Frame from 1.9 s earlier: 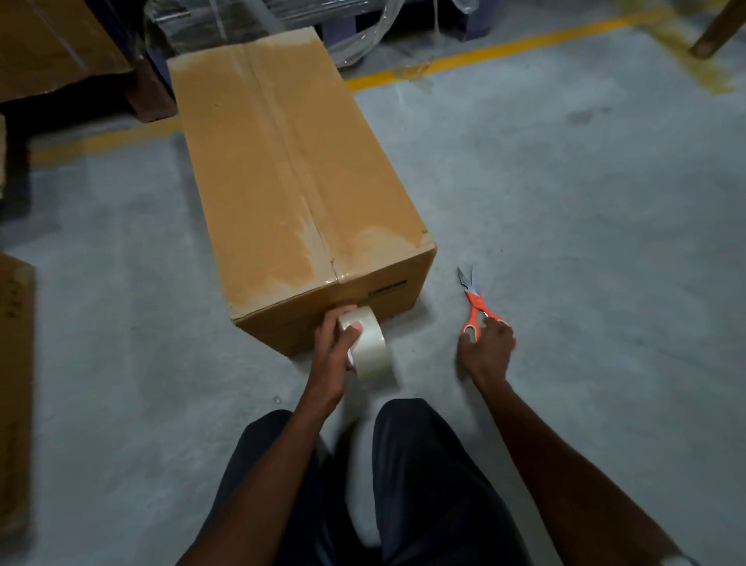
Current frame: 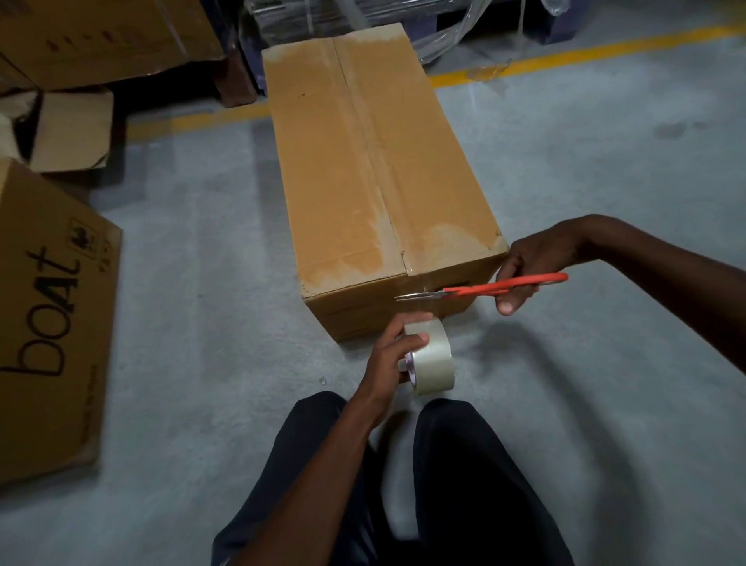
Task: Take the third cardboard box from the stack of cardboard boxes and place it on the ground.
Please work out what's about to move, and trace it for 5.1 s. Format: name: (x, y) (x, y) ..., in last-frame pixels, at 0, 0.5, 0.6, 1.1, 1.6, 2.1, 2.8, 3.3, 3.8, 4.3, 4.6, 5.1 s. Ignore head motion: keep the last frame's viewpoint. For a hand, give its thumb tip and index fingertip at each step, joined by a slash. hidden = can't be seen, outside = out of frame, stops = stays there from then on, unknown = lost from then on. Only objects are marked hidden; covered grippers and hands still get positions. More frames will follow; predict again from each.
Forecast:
roll of clear packing tape: (429, 356) (425, 354) (423, 353) (407, 409) (377, 372) (364, 375) (308, 326) (320, 310) (394, 282) (389, 293) (400, 282) (462, 259)
orange-handled scissors: (480, 289) (481, 292) (481, 292) (500, 330) (487, 355) stops
left hand: (427, 340)/(436, 321) (427, 337)/(436, 317) (427, 337)/(435, 318) (419, 387)/(433, 372) (381, 356)/(394, 336) (375, 352)/(382, 321) (333, 285)/(325, 276) (270, 291)/(270, 297) (293, 300)/(298, 309) (302, 290)/(283, 299) (359, 319)/(317, 257) (371, 344)/(323, 265)
right hand: (500, 312)/(521, 310) (498, 310)/(506, 306) (499, 313)/(513, 307) (506, 361)/(523, 341) (431, 295)/(452, 282) (415, 296)/(421, 262) (387, 329)/(390, 288) (390, 271)/(384, 234) (448, 267)/(446, 232) (451, 274)/(443, 235) (453, 272)/(444, 231) (492, 251)/(479, 213)

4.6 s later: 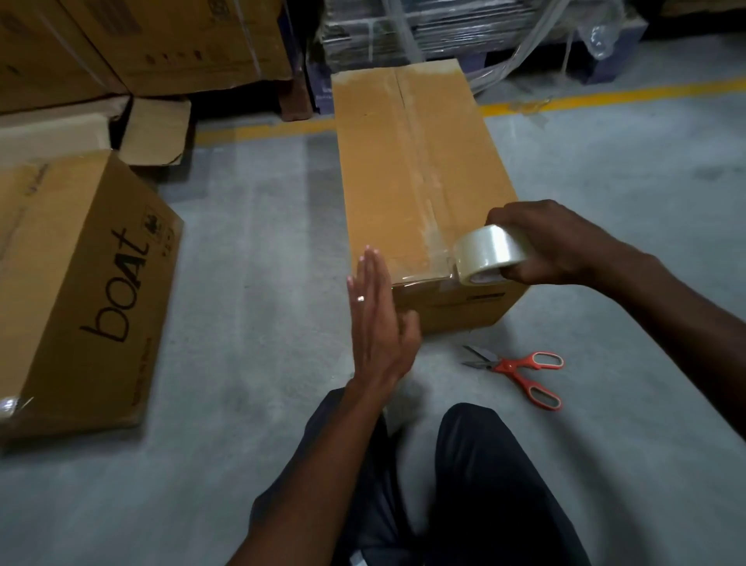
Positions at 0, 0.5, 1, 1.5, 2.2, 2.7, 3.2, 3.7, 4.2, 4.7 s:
roll of clear packing tape: (488, 254) (524, 252) (604, 247) (627, 247) (591, 265) (613, 267) (613, 267) (613, 267) (631, 260) (655, 239)
left hand: (403, 314)/(372, 255) (410, 340)/(375, 264) (408, 343)/(376, 265) (406, 343)/(371, 266) (429, 319)/(392, 254) (370, 302)/(367, 266) (377, 291)/(379, 271) (365, 301)/(369, 270) (398, 230)/(409, 233) (568, 244)/(540, 259)
right hand: (498, 276)/(491, 241) (531, 264)/(523, 228) (575, 255)/(585, 223) (609, 263)/(602, 225) (563, 294)/(585, 235) (521, 288)/(524, 247) (411, 289)/(422, 279) (526, 286)/(535, 271) (576, 271)/(572, 257) (566, 255)/(564, 277)

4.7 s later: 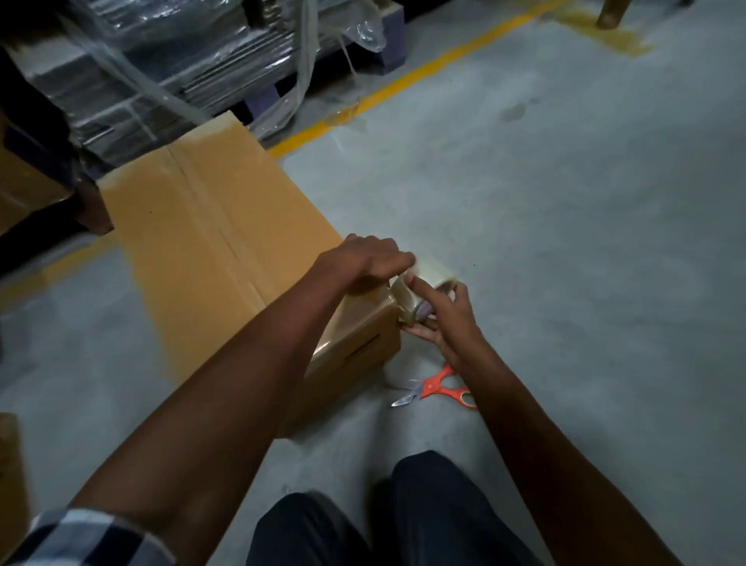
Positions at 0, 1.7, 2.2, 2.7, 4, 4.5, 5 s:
plain-topped cardboard box: (239, 263) (239, 263) (239, 263) (239, 263) (239, 263) (239, 263) (258, 279)
roll of clear packing tape: (422, 292) (453, 250) (441, 251) (438, 249) (360, 167) (253, 182) outside
orange-handled scissors: (437, 387) hidden hidden (438, 328) (459, 384) stops
left hand: (409, 259)/(395, 282) (445, 266)/(436, 272) (444, 266)/(437, 271) (443, 268)/(434, 271) (389, 201)/(381, 198) (333, 203)/(321, 201) (234, 234)/(224, 226)

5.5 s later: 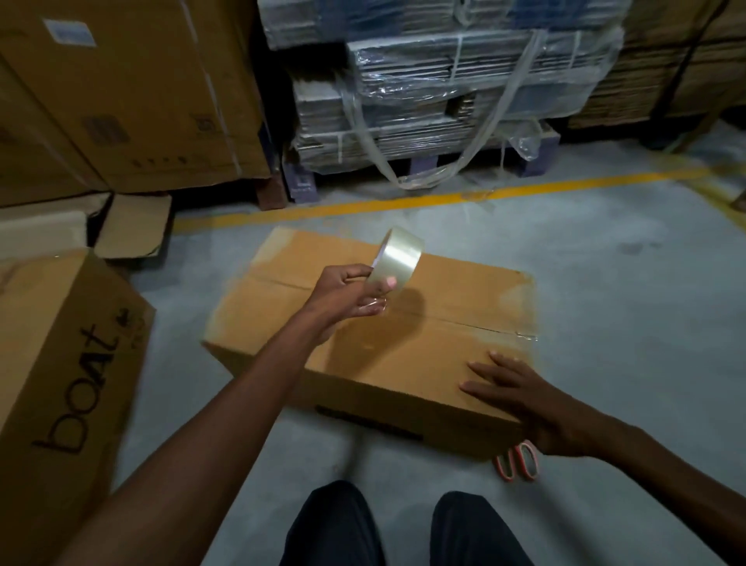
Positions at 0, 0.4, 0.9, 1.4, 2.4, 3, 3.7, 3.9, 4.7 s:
plain-topped cardboard box: (379, 338) (391, 370) (391, 370) (391, 370) (391, 370) (391, 370) (391, 370) (391, 370) (407, 303)
roll of clear packing tape: (395, 263) (391, 306) (249, 345) (181, 337) (202, 320) (203, 321) stops
left hand: (394, 283)/(386, 278) (388, 331)/(382, 325) (258, 400)/(245, 398) (192, 429)/(181, 422) (186, 429)/(178, 420) (245, 397)/(183, 390) (202, 407)/(191, 394) (208, 412)/(199, 398) (332, 415)/(315, 417)
right hand: (507, 433)/(467, 376) (394, 305)/(396, 259) (248, 357)/(240, 311) (186, 371)/(175, 300) (208, 355)/(195, 286) (206, 357)/(195, 290) (187, 338)/(255, 273) (238, 434)/(291, 345) (410, 393)/(384, 329)

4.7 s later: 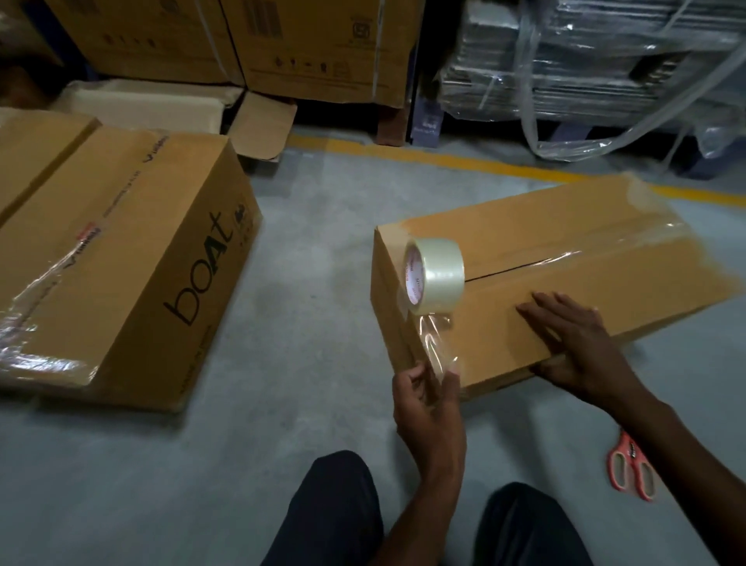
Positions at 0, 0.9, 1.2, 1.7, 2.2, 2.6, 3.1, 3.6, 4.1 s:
roll of clear packing tape: (434, 275) (465, 290) (444, 268) (417, 232) (386, 201) (383, 192) (370, 189) (383, 213) (383, 214)
left hand: (455, 371)/(435, 367) (439, 275)/(462, 257) (425, 249)/(449, 229) (407, 213)/(421, 186) (377, 182)/(389, 159) (375, 175)/(385, 148) (366, 175)/(370, 153) (376, 203)/(383, 186) (379, 206)/(382, 193)
right hand: (530, 375)/(522, 300) (489, 337)/(499, 310) (487, 354)/(502, 322) (479, 353)/(500, 320) (466, 319)/(482, 290) (394, 311)/(441, 251) (403, 310)/(419, 254) (391, 306)/(410, 265) (370, 242)/(387, 211)

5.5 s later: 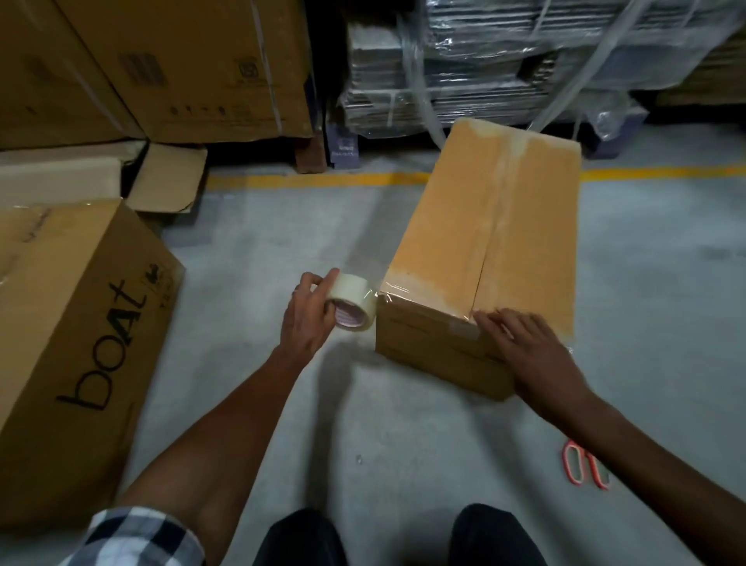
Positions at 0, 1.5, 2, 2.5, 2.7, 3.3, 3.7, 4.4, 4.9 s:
plain-topped cardboard box: (490, 251) (511, 254) stops
roll of clear packing tape: (351, 301) (405, 344) (385, 352) (375, 353) (377, 357) (374, 356) (316, 371) (351, 365) (366, 368)
orange-handled scissors: (584, 461) (580, 432) (535, 428) (451, 421) (435, 400) (433, 392) (416, 424) (413, 448) (413, 448)
left hand: (326, 306)/(331, 274) (407, 350)/(397, 345) (410, 339)/(418, 332) (401, 333)/(412, 328) (402, 334)/(413, 332) (406, 324)/(409, 330) (345, 343)/(347, 348) (363, 330)/(365, 332) (372, 343)/(374, 335)
right hand: (530, 378)/(486, 317) (576, 475)/(594, 477) unknown

